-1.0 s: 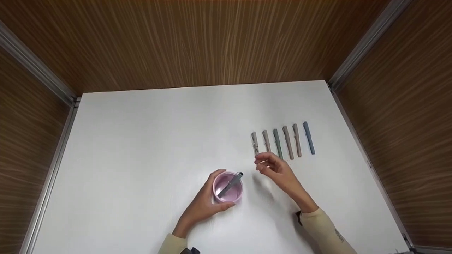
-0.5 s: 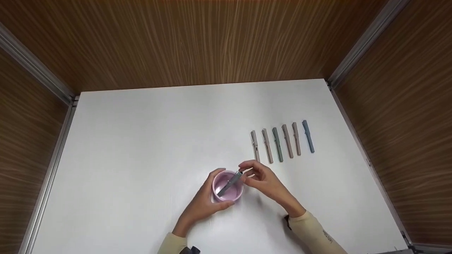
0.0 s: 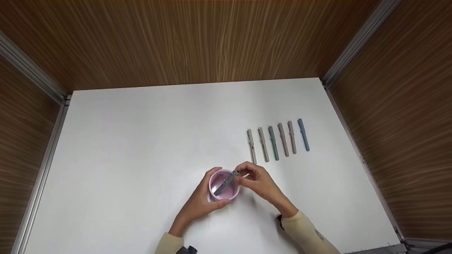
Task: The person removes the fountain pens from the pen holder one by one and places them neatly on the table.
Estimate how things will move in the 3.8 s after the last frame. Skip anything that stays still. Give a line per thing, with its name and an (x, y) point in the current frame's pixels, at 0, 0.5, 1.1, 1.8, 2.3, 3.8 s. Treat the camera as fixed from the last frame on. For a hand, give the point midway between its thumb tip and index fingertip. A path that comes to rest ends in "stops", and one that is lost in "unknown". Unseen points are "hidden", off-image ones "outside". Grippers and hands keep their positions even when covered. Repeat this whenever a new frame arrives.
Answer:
gray-green fountain pen: (227, 183) (236, 177) (256, 165) (274, 149) (293, 143) (312, 132)
right hand: (240, 174) (250, 165) (268, 148) (285, 133) (301, 124) (312, 115)

